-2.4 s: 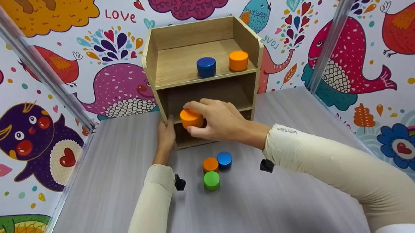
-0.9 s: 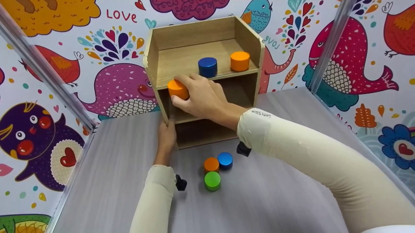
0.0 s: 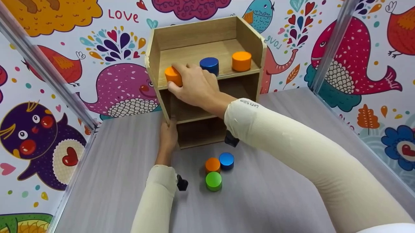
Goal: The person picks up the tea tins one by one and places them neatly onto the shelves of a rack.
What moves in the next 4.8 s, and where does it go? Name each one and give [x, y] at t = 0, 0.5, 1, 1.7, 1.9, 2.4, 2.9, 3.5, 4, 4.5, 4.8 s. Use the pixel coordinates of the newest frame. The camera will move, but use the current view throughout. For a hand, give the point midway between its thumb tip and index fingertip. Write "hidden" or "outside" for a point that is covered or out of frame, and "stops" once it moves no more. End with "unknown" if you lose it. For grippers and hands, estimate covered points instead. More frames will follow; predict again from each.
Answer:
right hand: [170, 77] [170, 76] [169, 75] [173, 76] [175, 78] [197, 90] [214, 108] [221, 137] [223, 156] [223, 164] [223, 165]

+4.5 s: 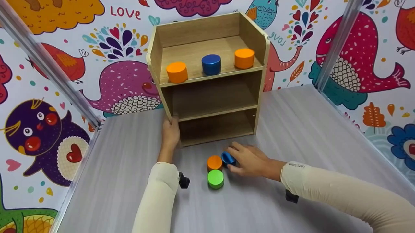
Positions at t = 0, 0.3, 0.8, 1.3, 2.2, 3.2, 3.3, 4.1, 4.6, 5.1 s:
blue tea tin: [229, 159] [229, 160] [229, 160] [229, 159] [234, 139] [240, 118] [241, 116] [239, 100] [238, 97] [241, 100]
right hand: [225, 162] [225, 163] [224, 164] [224, 163] [230, 143] [236, 121] [236, 119] [235, 102] [236, 99] [237, 102]

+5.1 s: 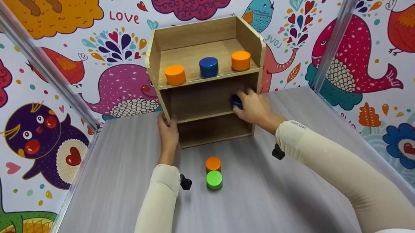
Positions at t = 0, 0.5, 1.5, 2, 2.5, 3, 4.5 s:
green tea tin: [214, 180] [214, 180] [214, 180] [214, 180] [214, 180] [213, 180] [215, 153]
right hand: [235, 104] [236, 104] [239, 115] [225, 155] [216, 180] [211, 184] [213, 155]

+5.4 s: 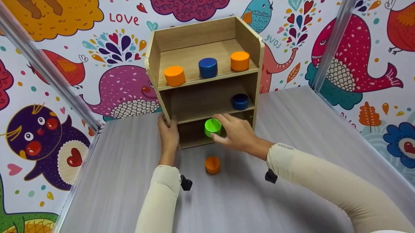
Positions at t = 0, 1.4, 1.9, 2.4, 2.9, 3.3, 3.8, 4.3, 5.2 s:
green tea tin: [213, 127] [212, 111] stops
right hand: [211, 129] [211, 113] [212, 112] [213, 113] [217, 119] [218, 129] [219, 141] [216, 157] [211, 167]

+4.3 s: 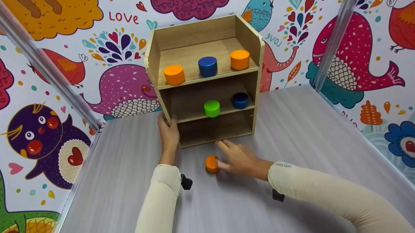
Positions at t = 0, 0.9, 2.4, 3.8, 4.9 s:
orange tea tin: [213, 164] [212, 164] [209, 162] [187, 132] [185, 116]
right hand: [216, 156] [211, 166] [207, 167] [185, 137] [182, 120]

